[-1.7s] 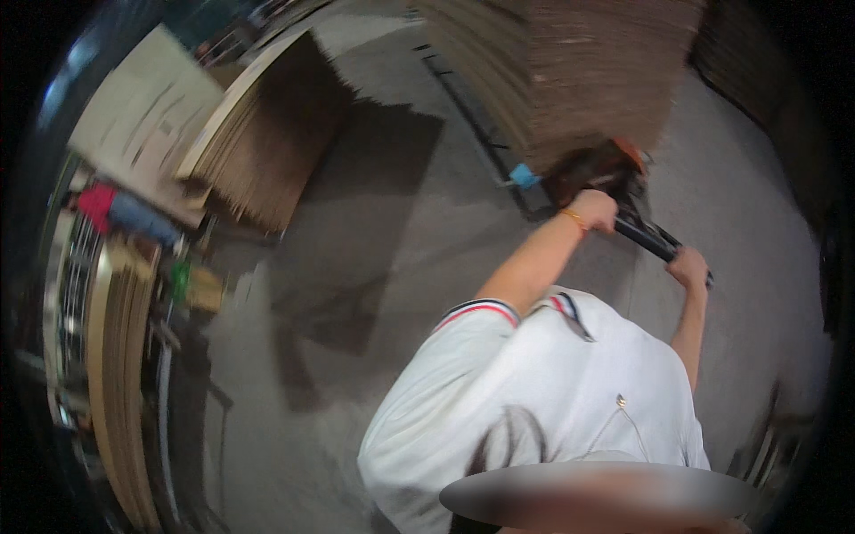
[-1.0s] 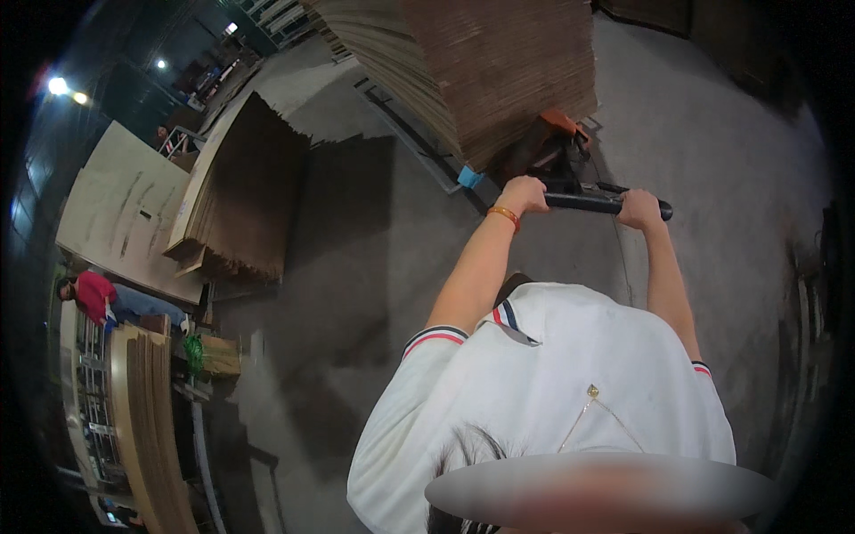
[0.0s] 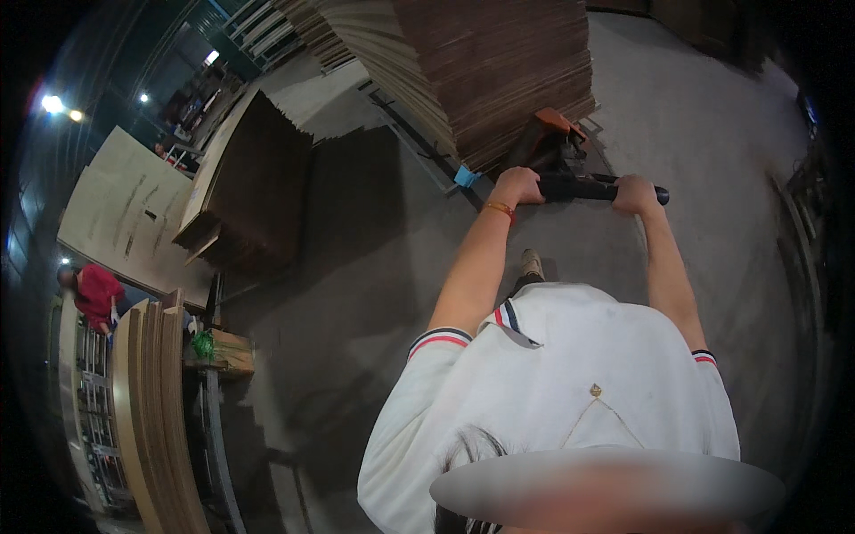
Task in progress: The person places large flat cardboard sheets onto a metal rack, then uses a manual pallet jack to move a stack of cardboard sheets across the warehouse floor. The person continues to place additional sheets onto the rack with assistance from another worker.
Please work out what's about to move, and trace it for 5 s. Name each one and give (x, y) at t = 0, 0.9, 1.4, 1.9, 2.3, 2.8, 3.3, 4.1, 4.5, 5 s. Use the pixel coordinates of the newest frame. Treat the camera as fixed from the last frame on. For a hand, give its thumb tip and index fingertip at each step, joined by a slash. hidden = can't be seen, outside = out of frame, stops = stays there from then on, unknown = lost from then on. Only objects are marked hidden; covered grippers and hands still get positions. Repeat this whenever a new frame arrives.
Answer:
orange manual pallet jack: (556, 142) (552, 213) (553, 287) (529, 373) (510, 442) (501, 462) (513, 475) outside outside outside
tall stack of cardboard sheets on a metal pallet: (474, 69) (462, 112) (471, 168) (464, 251) (486, 355) (461, 372) (465, 338) (495, 488) outside outside
left hand: (540, 204)/(535, 186) (505, 285)/(506, 262) (495, 356)/(496, 326) (470, 429)/(471, 407) (481, 485)/(484, 470) (467, 506)/(470, 492) (480, 522)/(482, 507) outside outside outside
right hand: (620, 205)/(621, 197) (605, 299)/(606, 286) (596, 378)/(601, 362) (571, 455)/(579, 438) (577, 504)/(584, 488) (568, 523)/(577, 506) (591, 524)/(601, 507) outside outside outside

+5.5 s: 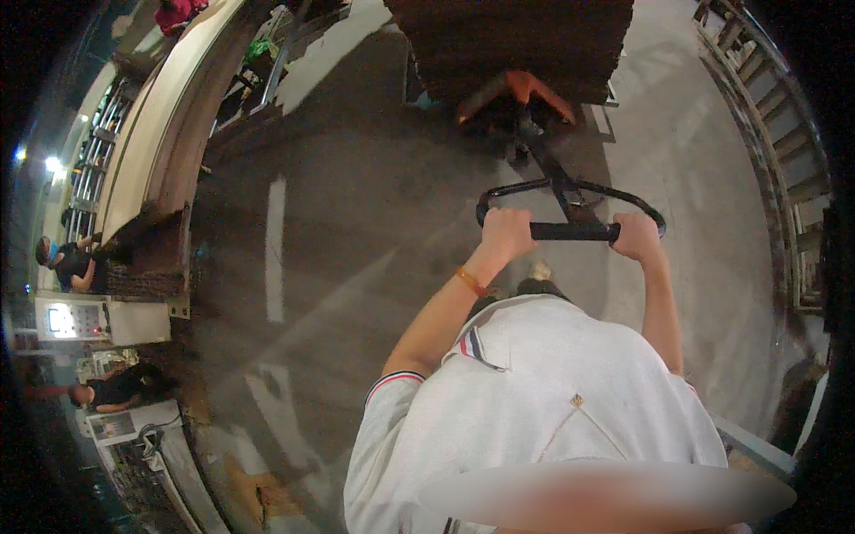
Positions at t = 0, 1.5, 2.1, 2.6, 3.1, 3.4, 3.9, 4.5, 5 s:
orange manual pallet jack: (525, 120) (603, 132) (588, 123) (572, 115) (526, 97) (535, 96) (547, 75) (528, 46) (543, 41)
tall stack of cardboard sheets on a metal pallet: (510, 40) outside outside (540, 54) outside stops
left hand: (533, 241)/(521, 230) (507, 256)/(490, 239) (561, 231)/(530, 215) (555, 65)/(529, 78) (544, 1)/(534, 6) (549, 4)/(543, 16) (530, 5)/(522, 16) (543, 39)/(533, 45) (545, 36)/(538, 42)
right hand: (616, 239)/(619, 230) (611, 252)/(609, 242) (646, 232)/(639, 218) (646, 102)/(648, 84) (638, 31)/(639, 14) (642, 43)/(641, 25) (618, 46)/(619, 30) (613, 51)/(603, 77) (636, 79)/(616, 65)

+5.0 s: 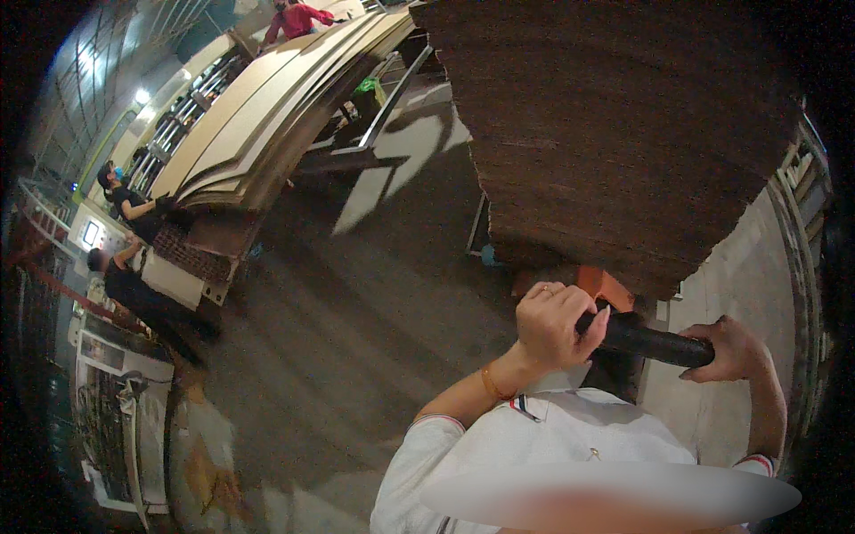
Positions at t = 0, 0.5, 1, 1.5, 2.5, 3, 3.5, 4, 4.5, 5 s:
orange manual pallet jack: (604, 294) (608, 302) (658, 379) (616, 470) outside outside outside hidden hidden hidden
left hand: (602, 306)/(588, 312) (600, 329)/(585, 334) (531, 445)/(534, 421) (468, 485)/(470, 472) outside outside outside outside unknown
right hand: (689, 382)/(683, 338) (680, 405)/(682, 359) (617, 474)/(636, 438) (530, 509)/(541, 502) outside outside outside unknown

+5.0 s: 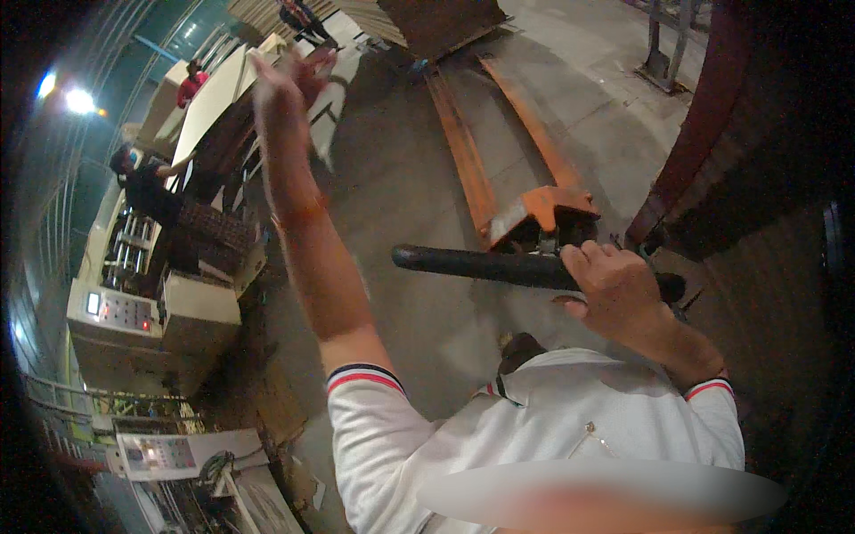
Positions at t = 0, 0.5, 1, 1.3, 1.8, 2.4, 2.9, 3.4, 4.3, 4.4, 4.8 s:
orange manual pallet jack: (534, 207) (445, 393) outside outside outside outside outside outside (365, 482) (364, 474) (344, 489)
left hand: (282, 59)/(277, 59) (361, 410)/(356, 407) outside outside outside outside outside outside (230, 513)/(227, 510) (229, 509)/(228, 506) (217, 496)/(214, 496)
right hand: (554, 310)/(560, 267) (531, 502)/(536, 480) outside outside outside (449, 533)/(456, 532) (370, 522)/(369, 510) (303, 493)/(299, 483) (247, 465)/(224, 449) (244, 449)/(230, 439) (246, 471)/(244, 471)

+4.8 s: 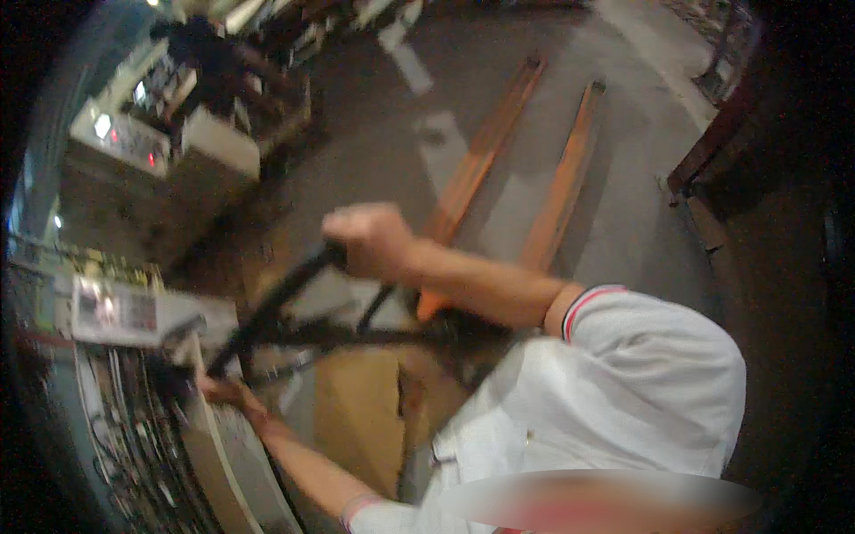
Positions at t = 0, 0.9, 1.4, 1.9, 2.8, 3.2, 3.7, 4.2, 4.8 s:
orange manual pallet jack: (468, 314) (427, 300) (399, 217) (412, 135) (512, 45) (552, 22) (633, 32) (696, 43) (714, 44)
left hand: (206, 361)/(199, 362) (214, 226)/(223, 226) (247, 146)/(262, 147) (322, 52)/(335, 57) outside outside outside outside outside
right hand: (334, 247)/(338, 240) (394, 165)/(402, 160) (415, 131)/(419, 123) (488, 63)/(496, 61) (578, 23)/(584, 15) (631, 19)/(641, 16) (707, 51)/(717, 53) (745, 57)/(752, 60) unknown

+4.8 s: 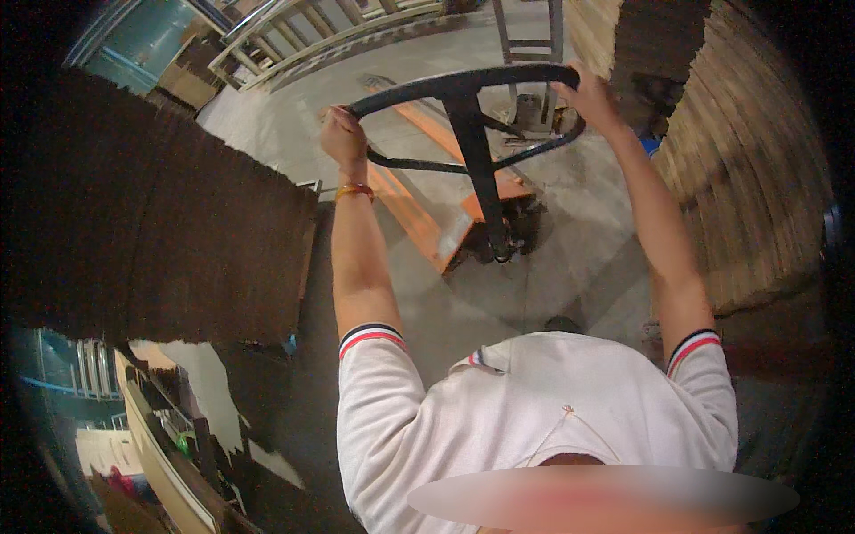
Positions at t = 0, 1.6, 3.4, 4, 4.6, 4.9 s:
orange manual pallet jack: (481, 207) (432, 76) hidden hidden (143, 256) (143, 256)
left hand: (335, 107)/(345, 110) outside unknown
right hand: (552, 83)/(562, 67) outside unknown

